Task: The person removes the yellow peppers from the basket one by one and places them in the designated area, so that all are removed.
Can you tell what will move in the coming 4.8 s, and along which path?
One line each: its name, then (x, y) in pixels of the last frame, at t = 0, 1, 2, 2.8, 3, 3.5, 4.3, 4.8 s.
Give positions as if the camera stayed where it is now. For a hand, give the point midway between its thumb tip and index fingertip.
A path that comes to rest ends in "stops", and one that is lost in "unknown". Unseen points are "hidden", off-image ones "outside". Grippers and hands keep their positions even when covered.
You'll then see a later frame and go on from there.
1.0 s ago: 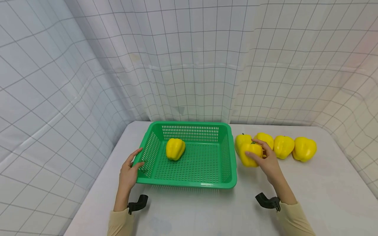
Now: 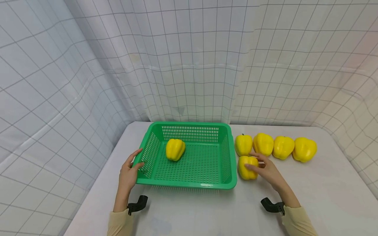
right hand: (242, 159) (246, 157) (245, 147) (217, 139) (208, 137) (188, 140) (169, 143) (167, 144)

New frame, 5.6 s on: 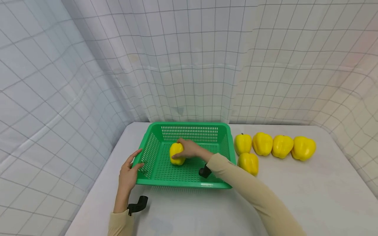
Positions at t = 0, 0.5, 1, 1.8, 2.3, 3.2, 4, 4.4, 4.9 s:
yellow bell pepper: (178, 154) (182, 158) (187, 160) (191, 155) (195, 150) (213, 146) (241, 148) (261, 149) (270, 156)
right hand: (169, 150) (173, 154) (178, 157) (182, 150) (187, 144) (209, 139) (237, 140) (258, 140) (266, 147)

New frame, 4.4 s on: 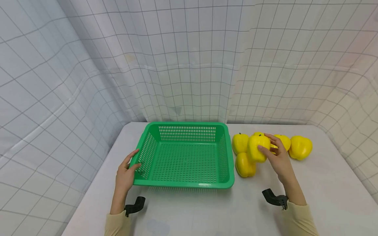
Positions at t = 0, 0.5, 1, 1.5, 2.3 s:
yellow bell pepper: (259, 149) (267, 155) (266, 163) (266, 166) (265, 166)
right hand: (256, 140) (264, 146) (263, 153) stops

